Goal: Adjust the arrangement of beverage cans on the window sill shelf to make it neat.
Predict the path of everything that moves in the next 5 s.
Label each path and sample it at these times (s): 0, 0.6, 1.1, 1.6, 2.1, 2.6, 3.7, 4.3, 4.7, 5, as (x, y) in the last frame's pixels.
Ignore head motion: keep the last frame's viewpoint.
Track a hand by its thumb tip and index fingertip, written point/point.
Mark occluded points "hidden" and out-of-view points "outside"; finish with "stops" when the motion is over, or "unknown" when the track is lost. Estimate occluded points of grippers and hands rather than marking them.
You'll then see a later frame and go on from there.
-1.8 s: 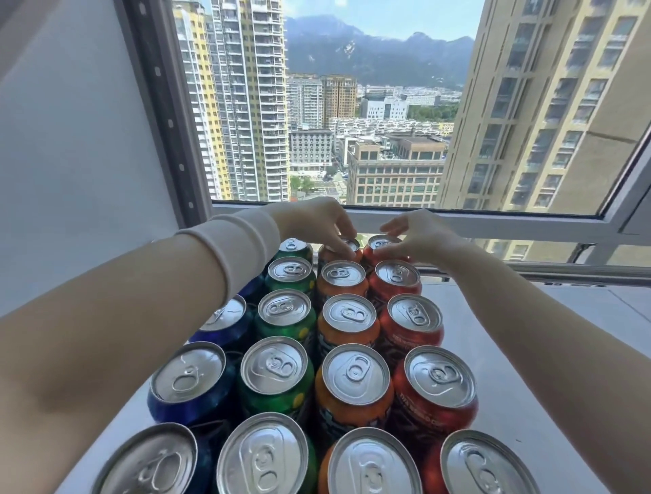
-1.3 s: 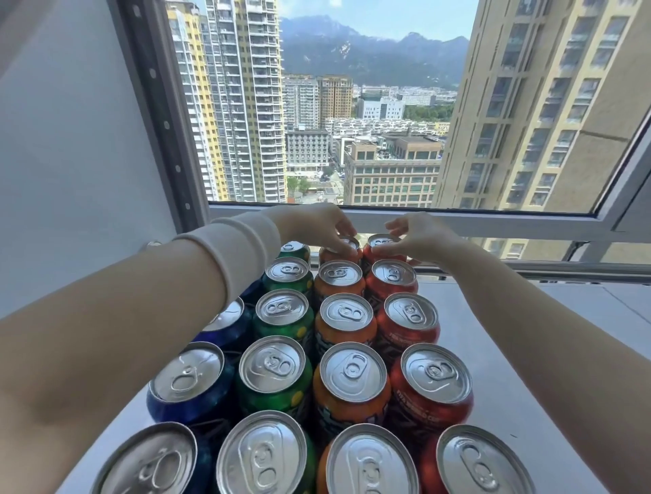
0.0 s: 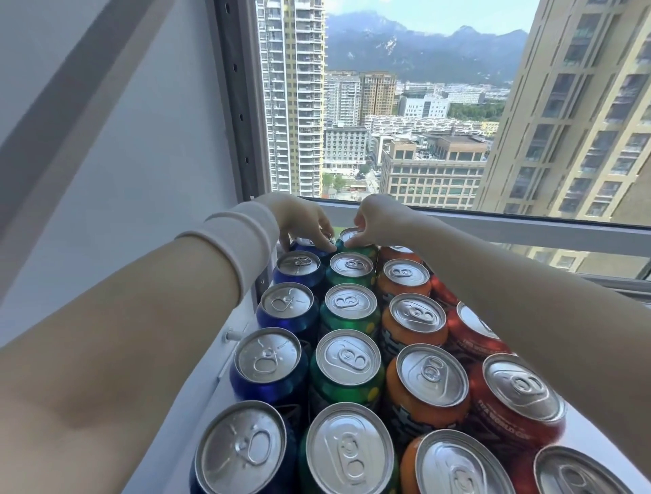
orange Fanta can: (414, 327) (414, 327) (414, 327) (414, 327) (414, 327) (414, 327) (414, 327) (415, 319) (434, 322) (431, 321)
red Coca-Cola can: (474, 334) (474, 334) (474, 334) (474, 334) (474, 334) (474, 334) (474, 334) (479, 326) (500, 328) (493, 327)
orange Fanta can: (404, 282) (404, 282) (404, 282) (406, 283) (412, 284) (420, 286) stops
red Coca-Cola can: (444, 290) (444, 290) (444, 290) (462, 285) (467, 285) hidden (472, 288) stops
left hand: (335, 251)/(332, 237) (322, 266)/(299, 247) (405, 258)/(394, 225) (432, 288)/(413, 269) (438, 286)/(423, 265) (328, 261)/(316, 242) (340, 276)/(329, 246) (444, 339)/(426, 291) (467, 340)/(442, 291) (461, 336)/(439, 291)
right hand: (341, 245)/(359, 229) (337, 271)/(340, 242) (435, 271)/(436, 244) (445, 288)/(458, 263) (447, 287)/(464, 255) (345, 271)/(351, 240) (383, 294)/(381, 258) (469, 338)/(472, 287) (488, 334)/(497, 290) (483, 334)/(500, 301)

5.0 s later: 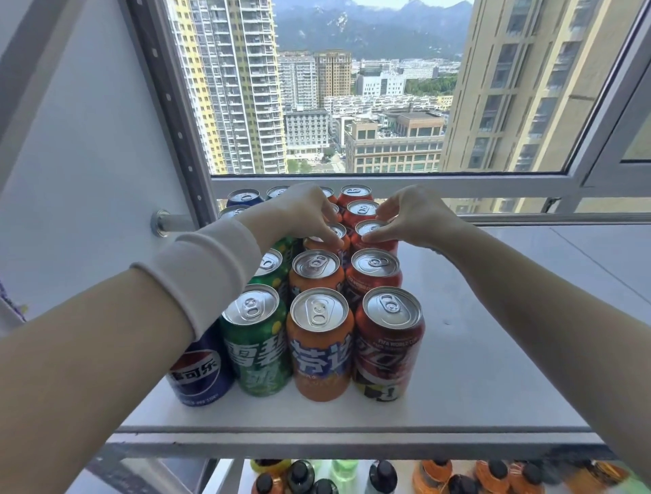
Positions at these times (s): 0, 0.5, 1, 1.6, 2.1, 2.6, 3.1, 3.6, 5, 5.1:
orange Fanta can: (321, 344) (321, 344) (321, 344) (321, 344) (321, 344) (321, 344) (321, 344) (326, 347) (340, 343) (340, 343)
orange Fanta can: (316, 276) (316, 276) (316, 276) (316, 276) (318, 274) (331, 273) stops
left hand: (346, 245)/(337, 220) (245, 216)/(236, 213) (244, 247)/(233, 227) (251, 244)/(239, 225) (331, 280)/(333, 246) (345, 278)/(342, 243) (346, 299)/(347, 251) (350, 358)/(352, 281) (221, 276)/(212, 249) (227, 274)/(217, 249)
right hand: (359, 240)/(378, 220) (280, 218)/(287, 192) (255, 243)/(261, 217) (263, 238)/(268, 205) (362, 281)/(358, 239) (372, 277)/(379, 233) (388, 278)/(396, 229) (383, 338)/(400, 270) (245, 279)/(251, 237) (250, 278)/(257, 235)

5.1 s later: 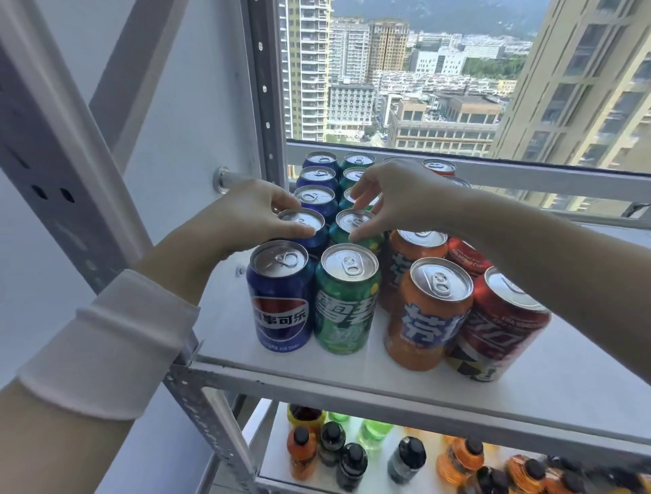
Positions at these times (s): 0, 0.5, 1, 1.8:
left hand: (320, 231)/(304, 206) (323, 209)/(302, 195) (278, 275)/(275, 240) (230, 217)/(265, 211)
right hand: (342, 238)/(347, 197) (342, 226)/(348, 183) (333, 292)/(327, 221) outside/(578, 185)

